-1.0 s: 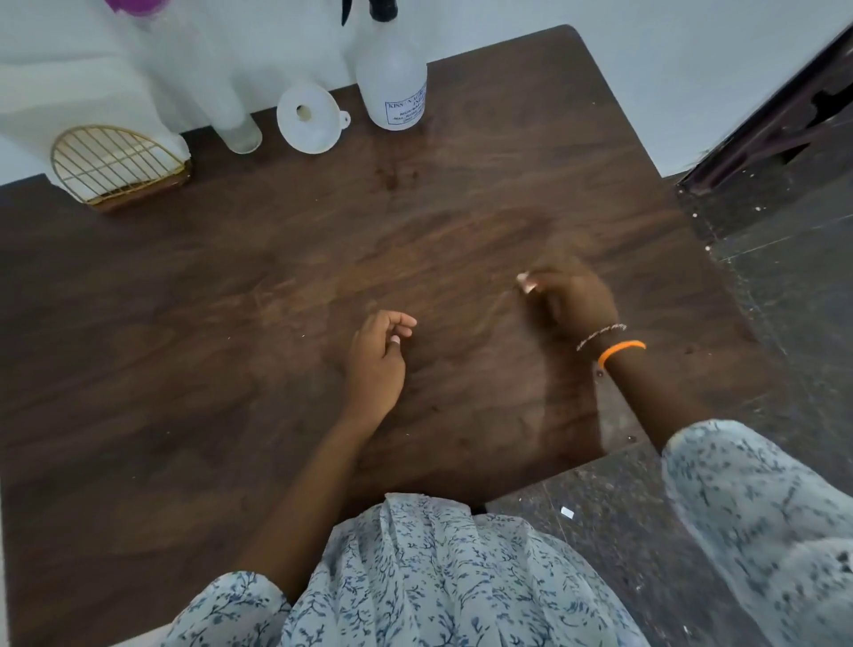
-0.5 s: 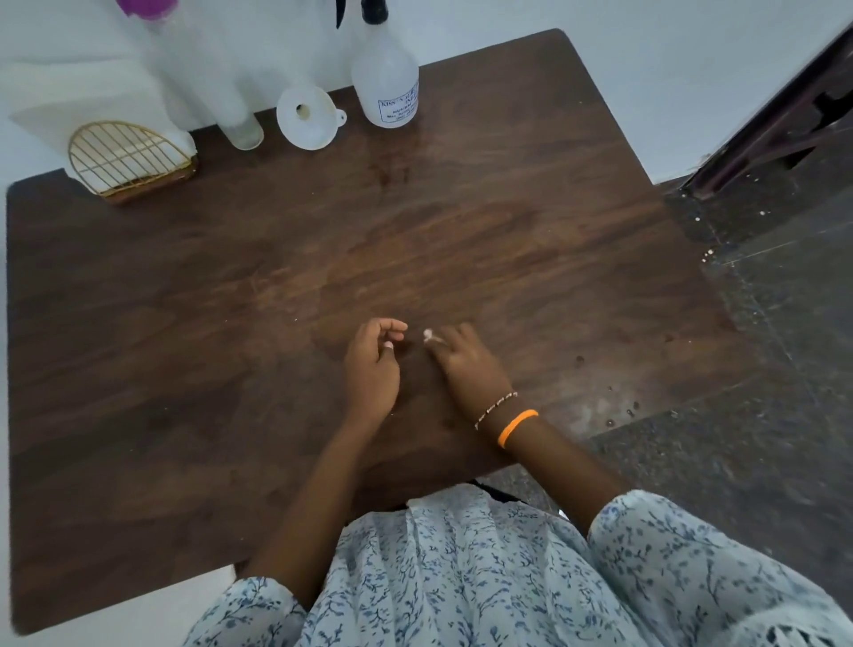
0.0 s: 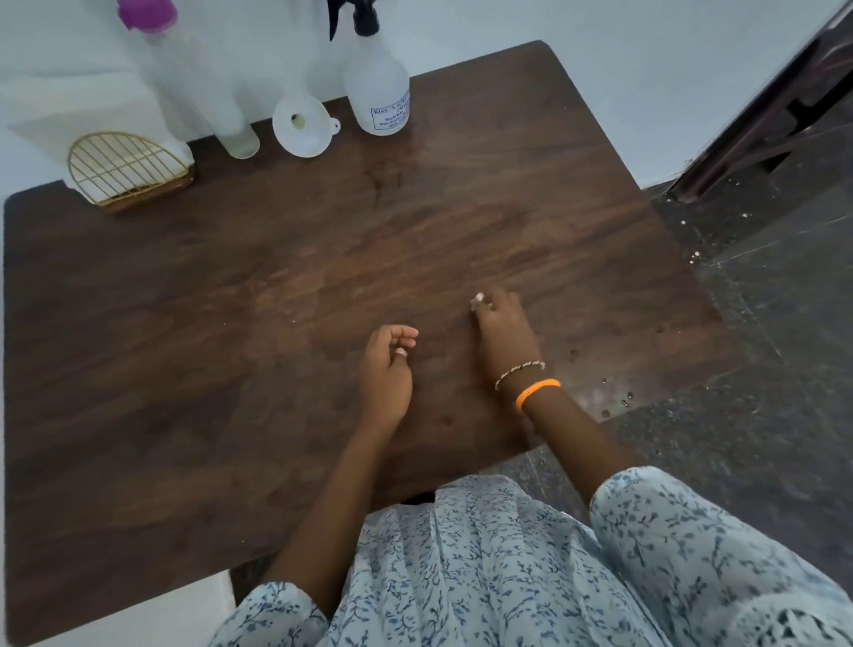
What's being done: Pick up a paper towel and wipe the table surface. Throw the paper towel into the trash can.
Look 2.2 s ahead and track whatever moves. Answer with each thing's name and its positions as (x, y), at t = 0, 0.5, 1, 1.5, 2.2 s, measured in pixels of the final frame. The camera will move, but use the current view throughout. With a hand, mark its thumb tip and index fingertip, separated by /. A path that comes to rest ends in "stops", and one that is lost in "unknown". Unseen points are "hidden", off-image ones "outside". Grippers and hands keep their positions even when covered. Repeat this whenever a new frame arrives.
crumpled white paper towel: (477, 299) (465, 352) (676, 206) (775, 162) (673, 221)
left hand: (396, 355)/(416, 335) (431, 338)/(448, 319) (618, 207)/(651, 187) (741, 163)/(757, 153) (652, 219)/(657, 220)
right hand: (488, 316)/(482, 310) (468, 359)/(457, 336) (683, 216)/(683, 199) (780, 170)/(779, 156) (673, 226)/(677, 221)

